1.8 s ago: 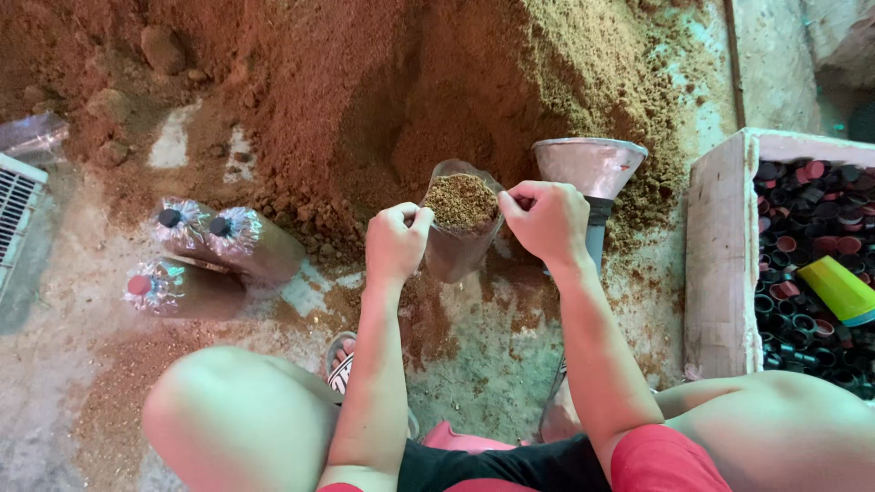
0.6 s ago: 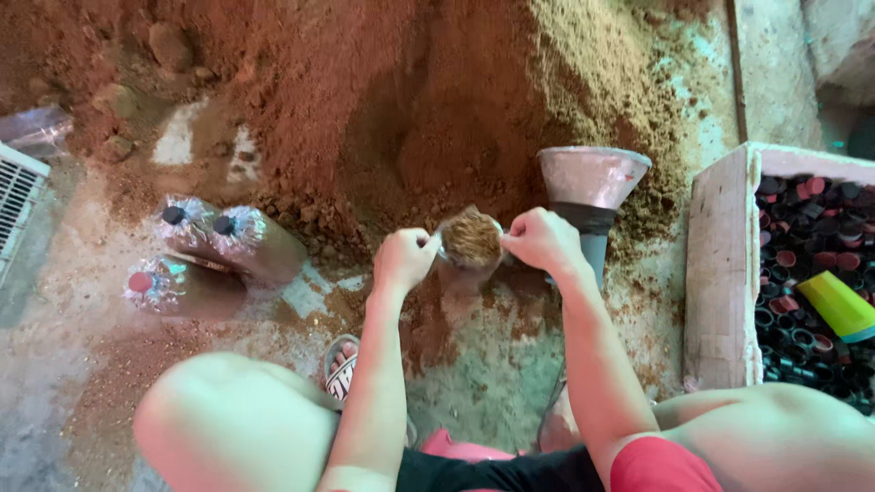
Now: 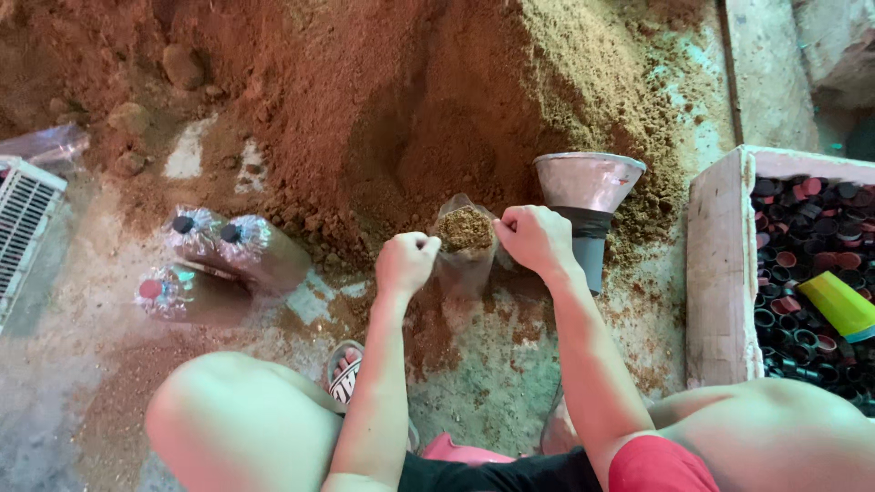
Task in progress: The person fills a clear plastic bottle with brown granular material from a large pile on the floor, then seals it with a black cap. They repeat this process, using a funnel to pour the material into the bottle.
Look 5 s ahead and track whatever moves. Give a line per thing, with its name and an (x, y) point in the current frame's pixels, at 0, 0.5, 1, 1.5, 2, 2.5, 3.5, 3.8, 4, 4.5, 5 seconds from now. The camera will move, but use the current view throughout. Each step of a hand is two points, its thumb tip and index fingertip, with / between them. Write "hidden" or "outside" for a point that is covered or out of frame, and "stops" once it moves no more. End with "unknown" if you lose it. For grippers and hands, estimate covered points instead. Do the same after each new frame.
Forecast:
left hand: (436, 244)/(431, 264) (441, 252)/(429, 270) (453, 261)/(442, 282) (428, 223)/(422, 250) (443, 236)/(431, 266) (424, 224)/(417, 255) (436, 249)/(427, 269) (434, 224)/(427, 247) (438, 242)/(425, 265) (446, 266)/(441, 283) (433, 236)/(424, 257)
right hand: (502, 225)/(511, 235) (506, 255)/(514, 265) (500, 221)/(509, 226) (511, 210)/(516, 218) (490, 212)/(513, 224) (495, 217)/(507, 233) (503, 230)/(516, 246) (502, 222)/(518, 238) (504, 252)/(511, 265) (496, 228)/(512, 243) (499, 240)/(505, 251)

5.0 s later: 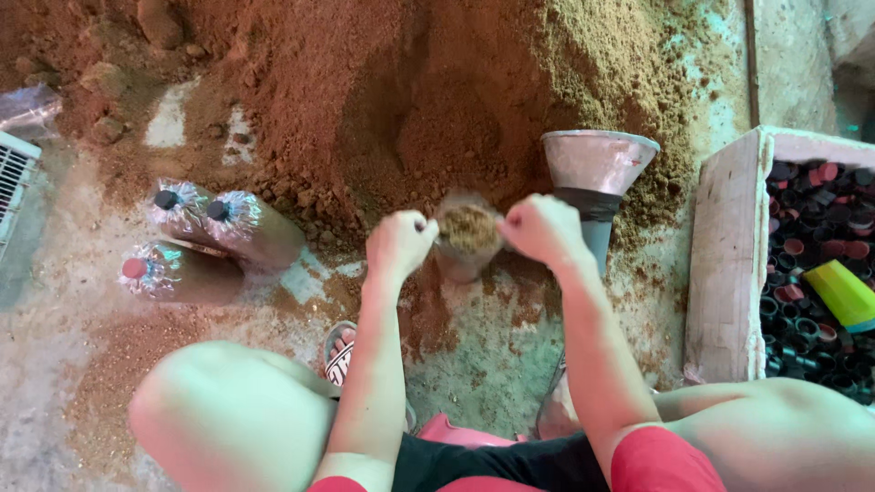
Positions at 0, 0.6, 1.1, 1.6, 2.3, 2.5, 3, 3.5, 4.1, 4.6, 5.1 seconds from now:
left hand: (434, 224)/(425, 246) (443, 247)/(436, 266) (437, 236)/(432, 249) (455, 223)/(462, 209) (483, 268)/(473, 234) (472, 241)/(471, 232) (494, 266)/(476, 237) (488, 261)/(474, 229) (479, 255)/(473, 235) (476, 244)/(472, 234) (464, 225)/(464, 224)
right hand: (504, 229)/(511, 242) (507, 215)/(509, 221) (508, 227)/(512, 233) (480, 290)/(479, 251) (487, 245)/(482, 243) (483, 242)/(480, 240) (487, 233)/(482, 236) (484, 247)/(484, 238) (479, 266)/(488, 242) (481, 239)/(480, 236) (476, 233)/(479, 230)

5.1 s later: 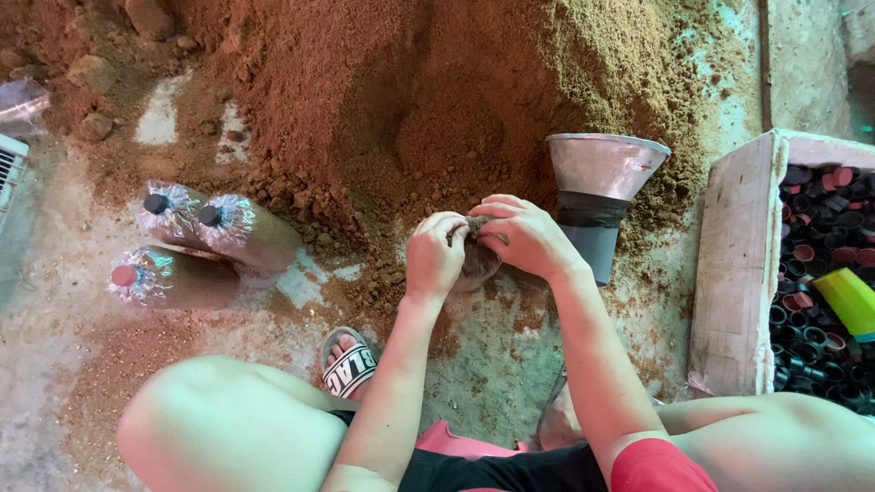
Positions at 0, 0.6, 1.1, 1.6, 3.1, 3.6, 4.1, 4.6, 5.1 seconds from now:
left hand: (467, 228)/(467, 227) (476, 253)/(474, 237) (474, 244)/(474, 236) (471, 243)/(472, 237) (473, 252)/(463, 220) (470, 240)/(471, 223) (455, 242)/(458, 229) (461, 240)/(461, 242) (452, 241)/(454, 249)
right hand: (479, 238)/(483, 234) (482, 236)/(486, 241) (473, 237)/(479, 239) (472, 237)/(479, 238) (464, 233)/(469, 239) (467, 230)/(472, 235) (454, 240)/(456, 241) (467, 234)/(465, 243) (459, 232)/(463, 245)

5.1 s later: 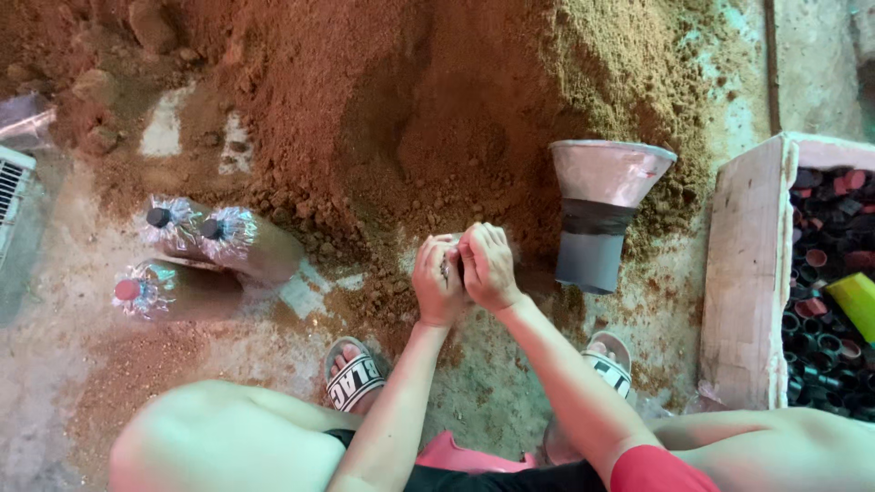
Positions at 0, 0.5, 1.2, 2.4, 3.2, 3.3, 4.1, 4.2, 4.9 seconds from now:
clear plastic bag of brown granular material: (462, 268) (460, 277) (465, 269) (472, 256) (477, 257) (476, 257) (473, 259) stops
left hand: (454, 250)/(456, 258) (454, 265)/(448, 263) (438, 234)/(441, 223) (439, 256)/(439, 254) (478, 252)/(473, 252) (478, 248)/(474, 248) (474, 247)/(464, 251) (470, 247)/(459, 253) (471, 248)/(468, 248)
right hand: (461, 241)/(464, 254) (463, 252)/(465, 263) (481, 235)/(482, 239) (507, 276)/(511, 236) (489, 246)/(489, 243) (489, 243)/(489, 236) (476, 242)/(477, 224) (474, 242)/(480, 239) (476, 239)/(485, 241)

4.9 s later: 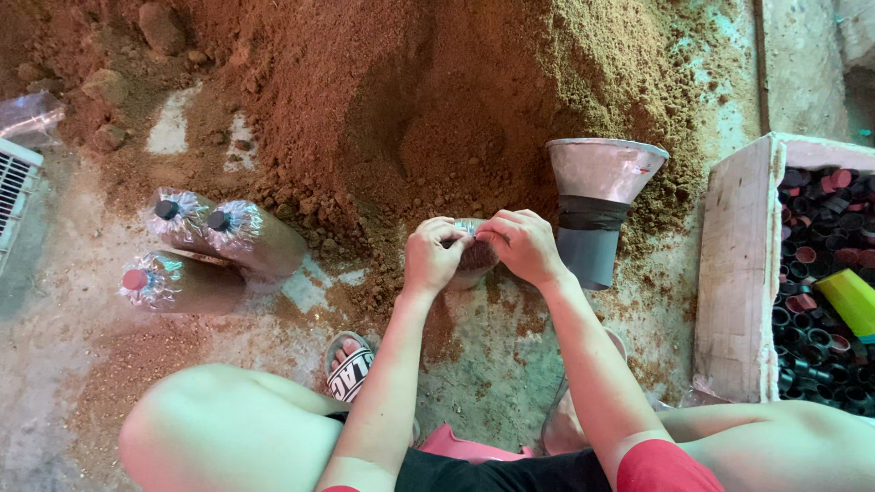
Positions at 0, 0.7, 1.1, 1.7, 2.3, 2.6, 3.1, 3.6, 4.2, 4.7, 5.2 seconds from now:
left hand: (470, 241)/(467, 240) (465, 240)/(464, 241) (466, 239)/(462, 241) (455, 238)/(458, 244) (459, 241)/(460, 249) (473, 236)/(468, 238) (476, 266)/(472, 232) (445, 249)/(436, 247) (475, 220)/(469, 203) (470, 241)/(470, 230) (469, 262)/(458, 212)
right hand: (476, 230)/(484, 233) (482, 228)/(490, 232) (469, 242)/(473, 221) (467, 231)/(464, 237) (474, 233)/(473, 242) (472, 231)/(474, 236) (485, 225)/(492, 207) (519, 222)/(517, 219) (492, 273)/(484, 243) (488, 242)/(490, 243) (481, 238)/(489, 237)

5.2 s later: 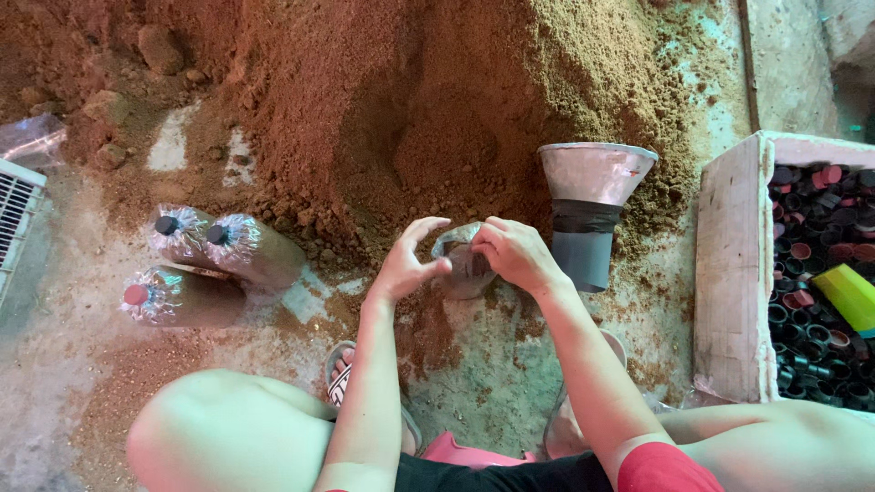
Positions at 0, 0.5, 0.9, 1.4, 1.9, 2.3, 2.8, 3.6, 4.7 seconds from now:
left hand: (460, 267)/(449, 219) (490, 266)/(460, 215) (484, 259)/(457, 214) (489, 262)/(478, 217) (486, 256)/(466, 206) (473, 241)/(468, 239) (471, 243)/(468, 237) (470, 241)/(469, 238) (489, 277)/(491, 233)
right hand: (473, 244)/(481, 243) (478, 234)/(480, 234) (481, 228)/(480, 232) (464, 244)/(469, 250) (477, 243)/(485, 226) (489, 235)/(495, 231) (486, 234)/(492, 232) (474, 232)/(483, 234) (470, 245)/(467, 255)

